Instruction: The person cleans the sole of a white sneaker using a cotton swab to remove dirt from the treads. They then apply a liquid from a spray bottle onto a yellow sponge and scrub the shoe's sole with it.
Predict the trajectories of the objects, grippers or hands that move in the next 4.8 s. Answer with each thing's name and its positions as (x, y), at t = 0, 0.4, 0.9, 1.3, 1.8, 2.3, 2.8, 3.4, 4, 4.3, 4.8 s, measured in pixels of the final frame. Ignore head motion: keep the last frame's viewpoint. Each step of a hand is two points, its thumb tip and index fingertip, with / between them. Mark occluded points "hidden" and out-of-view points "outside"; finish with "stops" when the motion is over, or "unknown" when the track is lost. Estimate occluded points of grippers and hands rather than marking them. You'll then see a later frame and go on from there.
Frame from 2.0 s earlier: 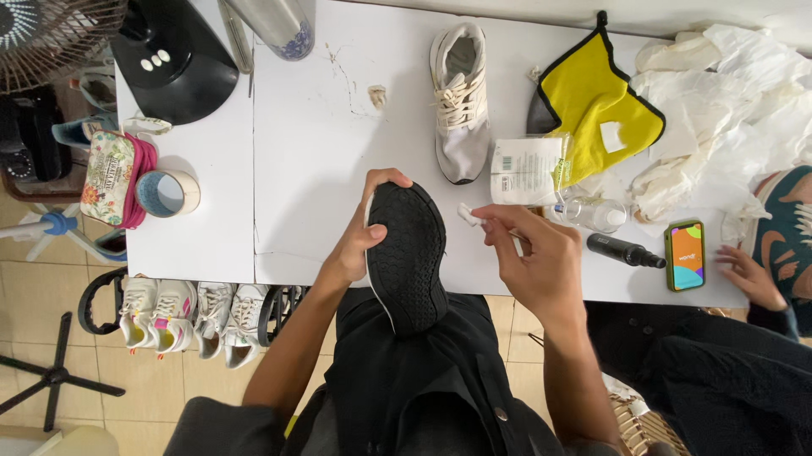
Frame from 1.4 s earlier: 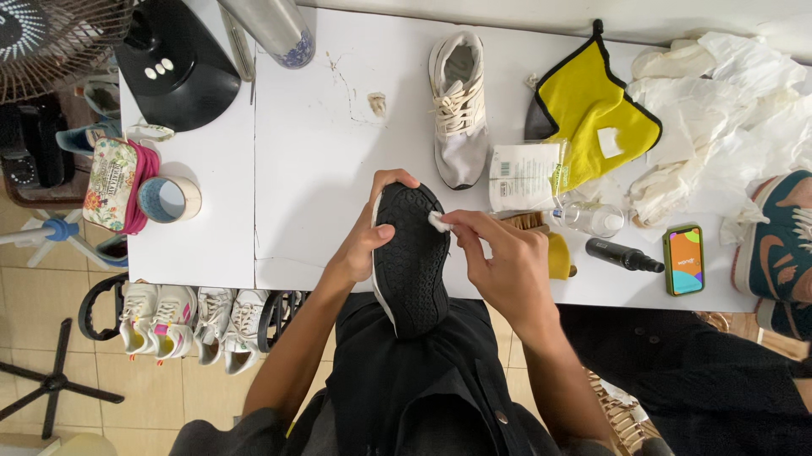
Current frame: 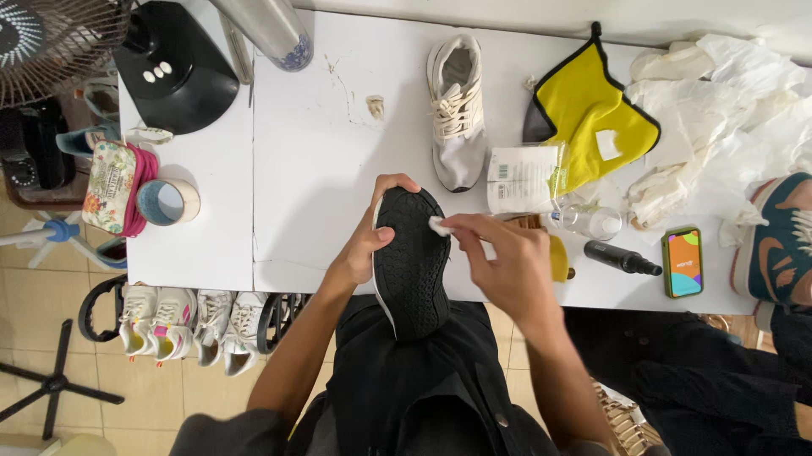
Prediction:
white sneaker with black sole: (411, 262) (412, 261) (420, 264) (431, 268) (426, 265) (403, 249) (358, 240) (403, 274) stops
white cotton swab: (439, 225) (465, 216) (453, 214) (457, 197) (445, 221) (482, 206) (456, 214) (458, 218) (464, 229) (461, 237) (461, 245)
left hand: (385, 228)/(411, 187) (390, 228)/(415, 190) (397, 231)/(424, 191) (425, 257)/(454, 205) (422, 244)/(447, 199) (402, 203)/(413, 173) (443, 207)/(433, 177) (456, 226)/(449, 219) (465, 235)/(461, 218) (462, 242)/(460, 225) (463, 251)/(458, 237)
right hand: (455, 226)/(442, 224) (484, 221)/(470, 219) (471, 216)/(462, 215) (479, 197)/(464, 196) (468, 220)/(455, 221) (492, 215)/(482, 201) (464, 219)/(461, 213) (463, 226)/(461, 218) (481, 238)/(475, 230) (476, 242)/(473, 239) (476, 254)/(470, 253)

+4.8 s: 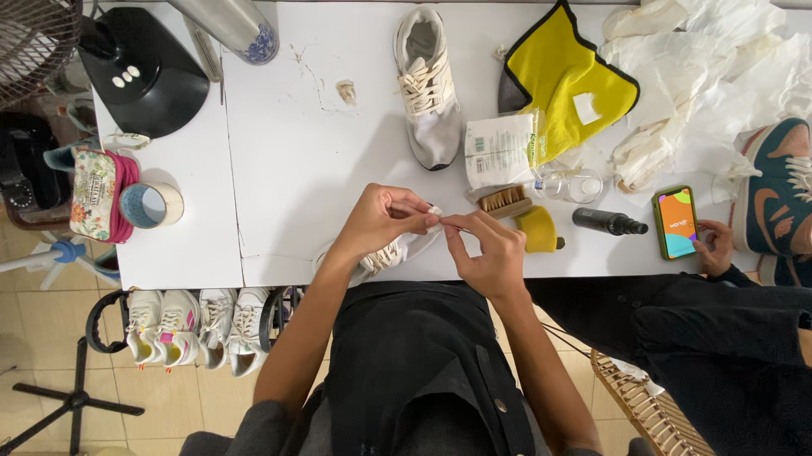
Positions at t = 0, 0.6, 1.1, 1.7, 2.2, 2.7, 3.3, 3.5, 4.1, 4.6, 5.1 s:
white sneaker with black sole: (384, 255) (384, 255) (384, 255) (384, 255) (384, 255) (364, 249) (384, 218) (376, 233) (370, 233) stops
white cotton swab: (434, 218) (438, 229) (442, 225) (439, 224) (440, 222) (464, 210) (450, 219) (413, 223) (381, 225) (382, 224) (384, 235)
left hand: (436, 224)/(432, 211) (439, 237)/(436, 221) (442, 230)/(438, 215) (438, 233)/(439, 214) (438, 225)/(437, 211) (446, 270)/(432, 197) (376, 229)/(379, 156) (341, 216)/(364, 164) (339, 196)/(367, 167) (347, 191)/(372, 166) (338, 194)/(364, 168)
right hand: (448, 224)/(442, 224) (440, 228)/(433, 228) (441, 224)/(439, 222) (445, 224)/(444, 221) (435, 227)/(442, 211) (465, 213)/(466, 206) (451, 217)/(452, 209) (417, 223)/(414, 214) (395, 225)/(386, 224) (400, 223)/(389, 225) (395, 234)/(389, 234)

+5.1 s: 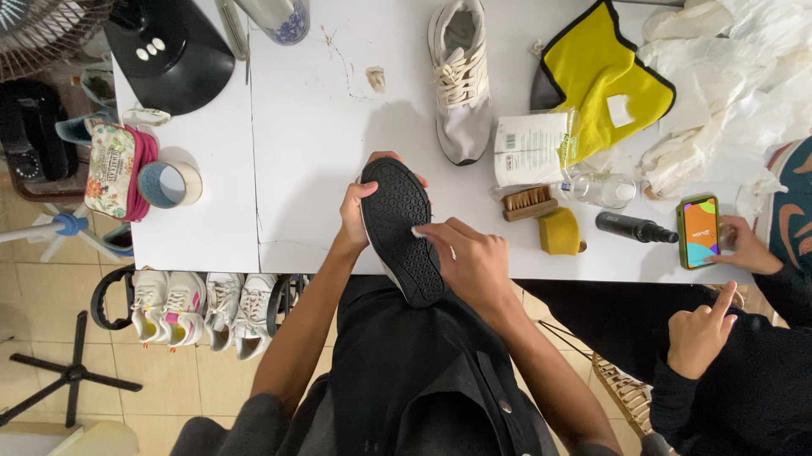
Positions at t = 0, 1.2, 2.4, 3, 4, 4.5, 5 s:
white sneaker with black sole: (400, 231) (405, 228) (415, 224) (416, 223) (410, 222) stops
white cotton swab: (417, 231) (423, 203) (432, 195) (430, 186) (428, 219) (420, 224) (430, 221)
left hand: (372, 187)/(399, 161) (376, 192)/(401, 162) (394, 194)/(420, 161) (393, 186)/(416, 156) (377, 179)/(419, 159) (378, 186)/(396, 160) (375, 183)/(395, 155)
right hand: (429, 231)/(422, 230) (433, 202)/(426, 205) (441, 192)/(439, 199) (445, 184)/(434, 190) (438, 218)/(431, 218) (429, 225)/(423, 221) (445, 224)/(436, 220)

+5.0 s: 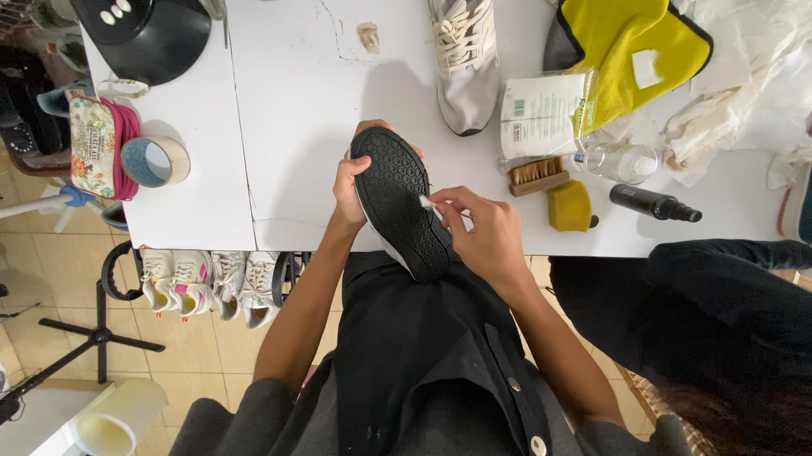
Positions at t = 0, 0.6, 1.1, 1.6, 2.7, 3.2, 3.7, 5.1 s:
white sneaker with black sole: (397, 203) (397, 203) (398, 205) (398, 203) (424, 212) (467, 225) (474, 254) (474, 269)
white cotton swab: (426, 201) (430, 196) (414, 200) (424, 203) (444, 224) (505, 221) (496, 255) (516, 247)
left hand: (365, 161)/(387, 128) (363, 160)/(389, 125) (372, 160)/(391, 131) (370, 158)/(390, 122) (391, 177)/(424, 139) (439, 193)/(466, 158) (453, 221)/(482, 180) (444, 241)/(472, 201)
right hand: (442, 204)/(433, 201) (446, 197)/(435, 195) (434, 203)/(418, 203) (437, 205)/(429, 202) (467, 224)/(451, 223) (526, 225)/(512, 222) (517, 255)/(499, 255) (529, 246)/(522, 247)

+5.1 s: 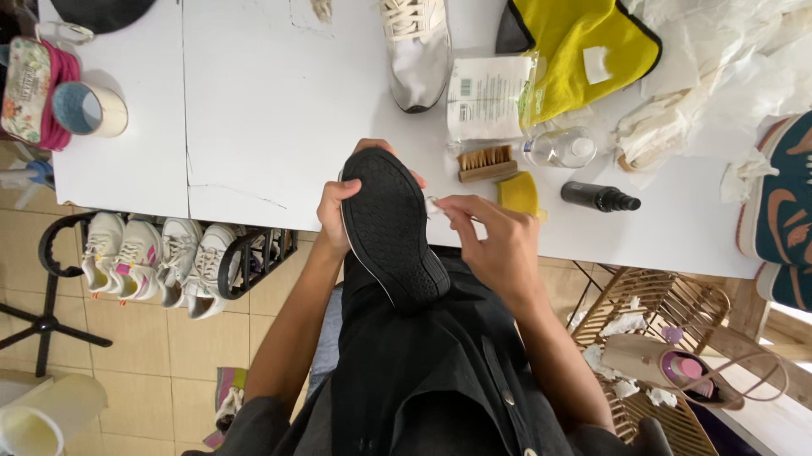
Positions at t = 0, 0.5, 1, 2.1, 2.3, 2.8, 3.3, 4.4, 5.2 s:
white sneaker with black sole: (390, 228) (380, 228) (370, 221) (374, 216) (384, 215) (383, 194) (383, 194) (383, 194) (384, 209)
white cotton swab: (433, 205) (426, 214) (422, 219) (395, 272) (430, 222) (443, 193) (443, 186) (444, 207) (405, 224)
left hand: (354, 189)/(391, 154) (339, 188)/(378, 153) (333, 163)/(366, 137) (348, 147)/(376, 139) (355, 142)/(375, 144) (436, 179)/(448, 173) (441, 195)/(427, 179) (448, 219)/(446, 204) (365, 202)/(352, 144)
right hand: (446, 205)/(439, 205) (439, 218)/(434, 217) (427, 218)/(423, 221) (416, 269)/(401, 273) (439, 227)/(436, 223) (449, 197)/(447, 194) (449, 195)/(449, 185) (432, 223)/(449, 199) (405, 226)/(404, 218)

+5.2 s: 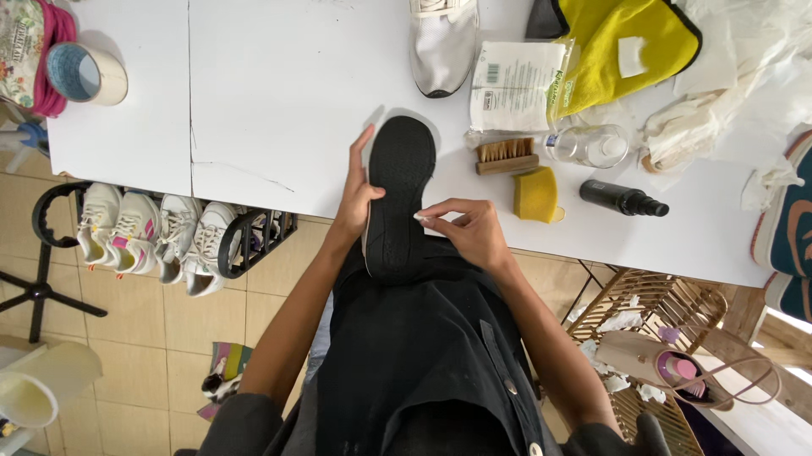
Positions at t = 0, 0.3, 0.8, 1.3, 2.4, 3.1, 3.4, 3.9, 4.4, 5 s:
white sneaker with black sole: (397, 199) (403, 198) (408, 192) (410, 190) (399, 183) (429, 157) (433, 156) (434, 159) (432, 158) (411, 165)
white cotton swab: (420, 217) (410, 232) (403, 236) (416, 224) (458, 190) (444, 187) (438, 189) stops
left hand: (379, 190)/(367, 127) (399, 178)/(389, 123) (402, 173)/(396, 120) (408, 172)/(401, 117) (382, 161)/(366, 111) (417, 154)/(393, 86) (420, 152)/(401, 83) (420, 152)/(406, 86) (417, 152)/(401, 87) (407, 136)/(396, 91)
right hand: (420, 218)/(420, 210) (421, 231)/(411, 232) (421, 248)/(405, 241) (436, 226)/(424, 223) (464, 195)/(456, 189) (448, 188)/(443, 182) (447, 185)/(437, 181) (442, 187)/(435, 182) (439, 185)/(430, 181) (445, 194)/(438, 187)

